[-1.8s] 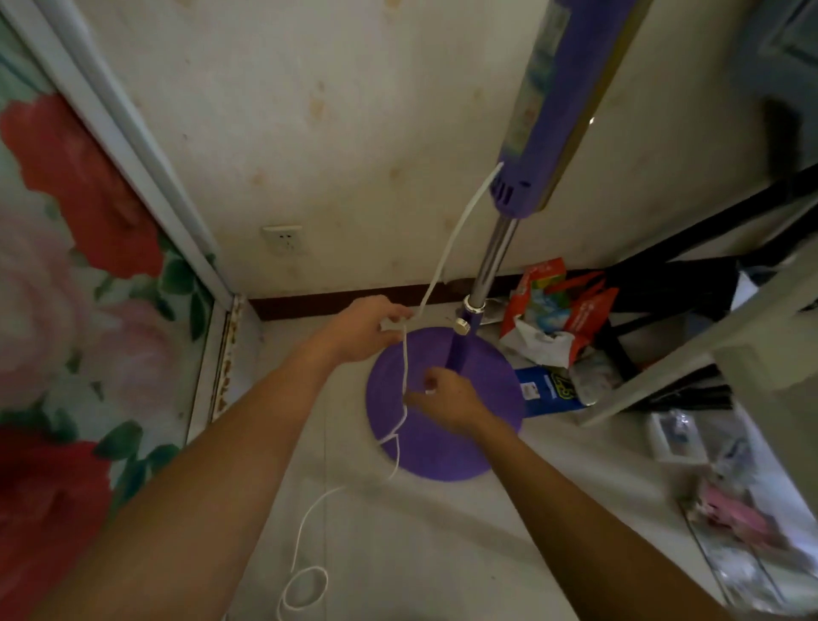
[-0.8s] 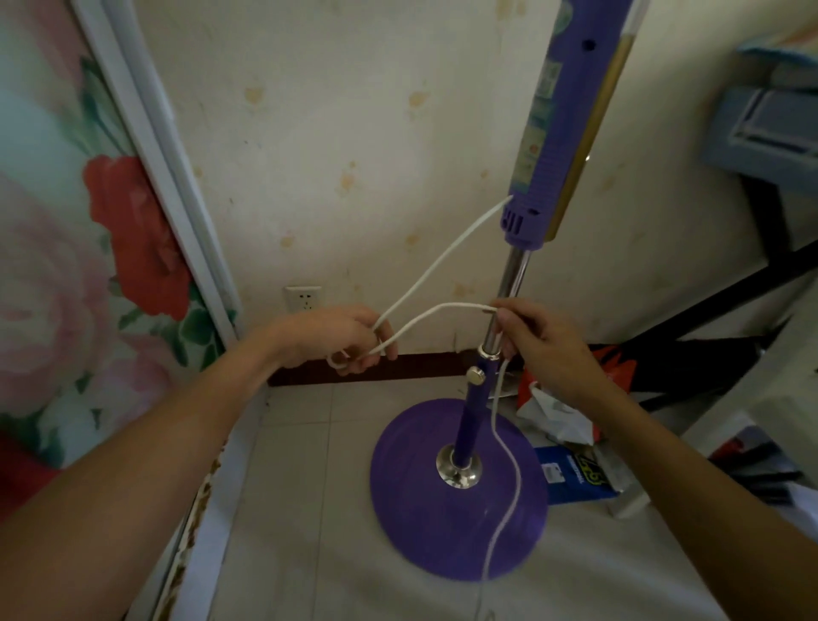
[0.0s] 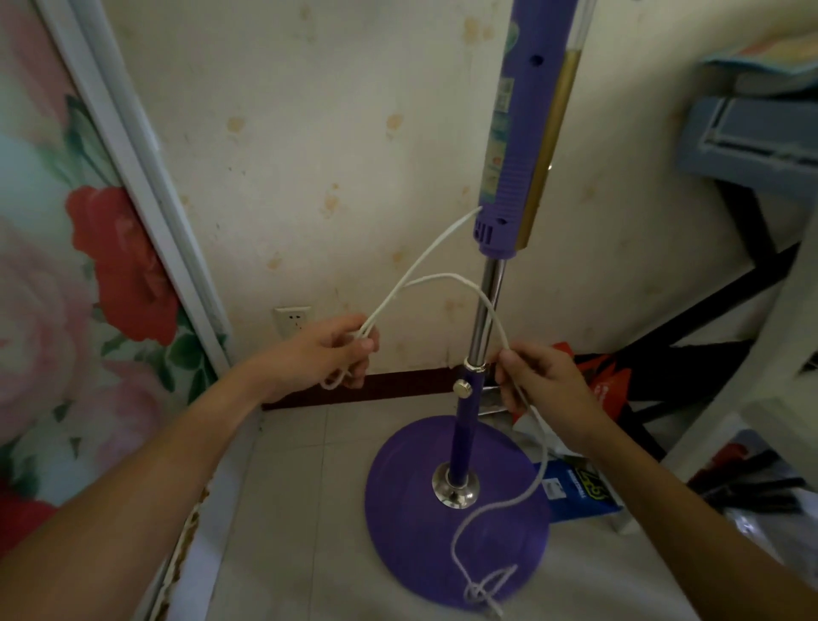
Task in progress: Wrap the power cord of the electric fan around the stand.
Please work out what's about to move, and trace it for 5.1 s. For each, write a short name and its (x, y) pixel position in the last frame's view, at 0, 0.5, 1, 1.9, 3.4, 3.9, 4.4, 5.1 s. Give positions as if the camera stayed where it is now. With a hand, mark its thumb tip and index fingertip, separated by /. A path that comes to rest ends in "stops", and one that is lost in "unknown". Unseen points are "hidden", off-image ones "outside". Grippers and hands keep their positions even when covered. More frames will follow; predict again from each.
white power cord with plug: (441, 277) (414, 298) (451, 289) (402, 305) (431, 339) (412, 328) (410, 324) (419, 339)
left hand: (373, 343)/(373, 352) (398, 345)/(395, 364) (492, 280)/(463, 255) (444, 214)/(438, 235) (462, 235)/(464, 269) (448, 223)/(434, 253) (482, 273)/(453, 280) (454, 231)/(444, 263)
right hand: (506, 352)/(489, 363) (468, 348)/(447, 351) (474, 338)/(452, 344) (513, 567)/(510, 546) (510, 444)/(509, 462) (632, 417)/(622, 438) (497, 255)/(487, 268) (532, 389)/(519, 367)

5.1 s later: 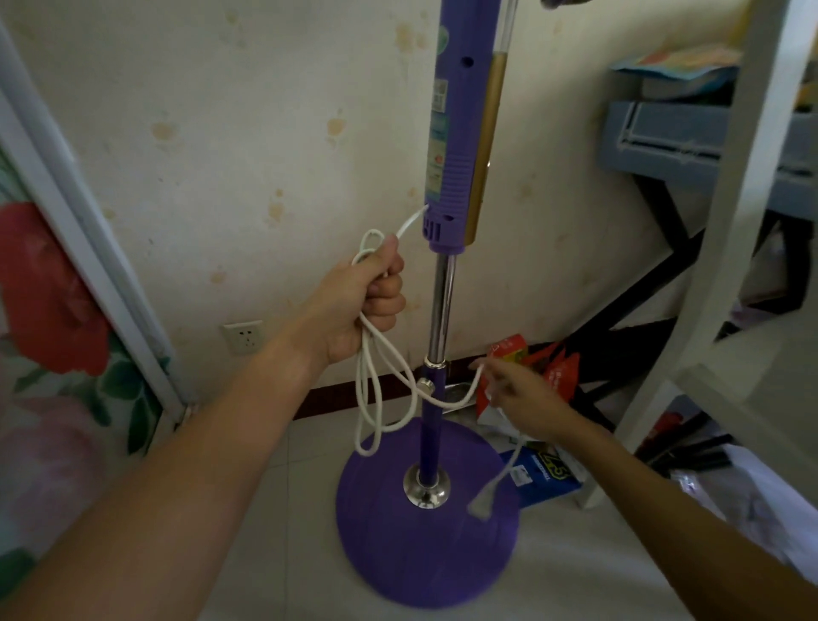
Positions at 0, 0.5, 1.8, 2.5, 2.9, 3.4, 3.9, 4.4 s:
white power cord with plug: (373, 348) (403, 341) (390, 342) (398, 345) (402, 343) (434, 331) (377, 349) (424, 333)
left hand: (397, 239)/(390, 271) (387, 244)/(391, 274) (403, 270)/(393, 292) (401, 265)/(396, 286) (394, 255)/(389, 284) (395, 250)/(403, 277) (402, 268)/(398, 302) (389, 250)/(396, 274)
right hand: (487, 386)/(473, 366) (356, 453)/(370, 448) (383, 376)/(394, 384) (374, 401)/(386, 409) (431, 316)/(430, 339) (410, 364)/(394, 384) (409, 307)/(420, 309) (384, 372)/(372, 381)

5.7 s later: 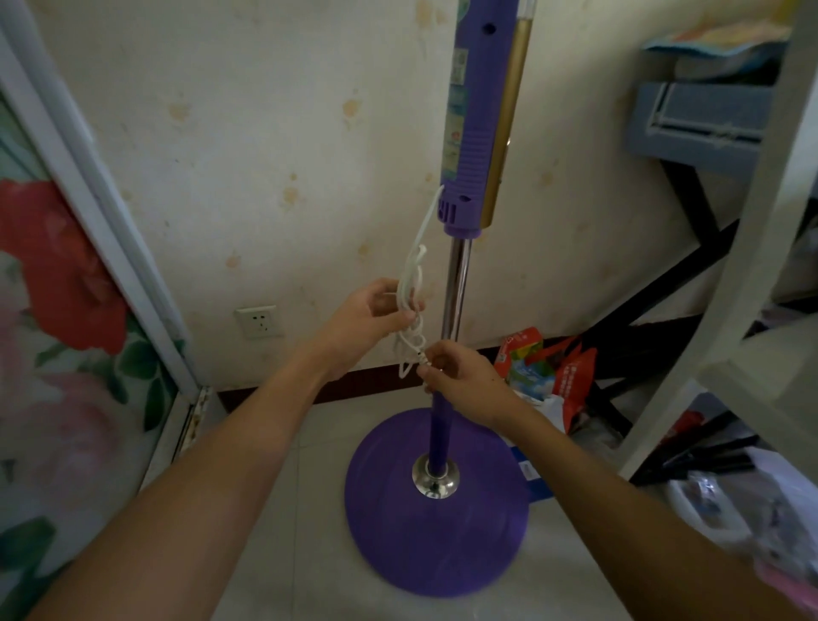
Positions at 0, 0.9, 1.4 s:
white power cord with plug: (410, 314) (423, 320) (420, 328)
left hand: (415, 314)/(419, 294) (402, 329)/(422, 306) (396, 338)/(409, 318)
right hand: (419, 365)/(419, 366) (426, 357)/(436, 348) (441, 339)/(447, 337)

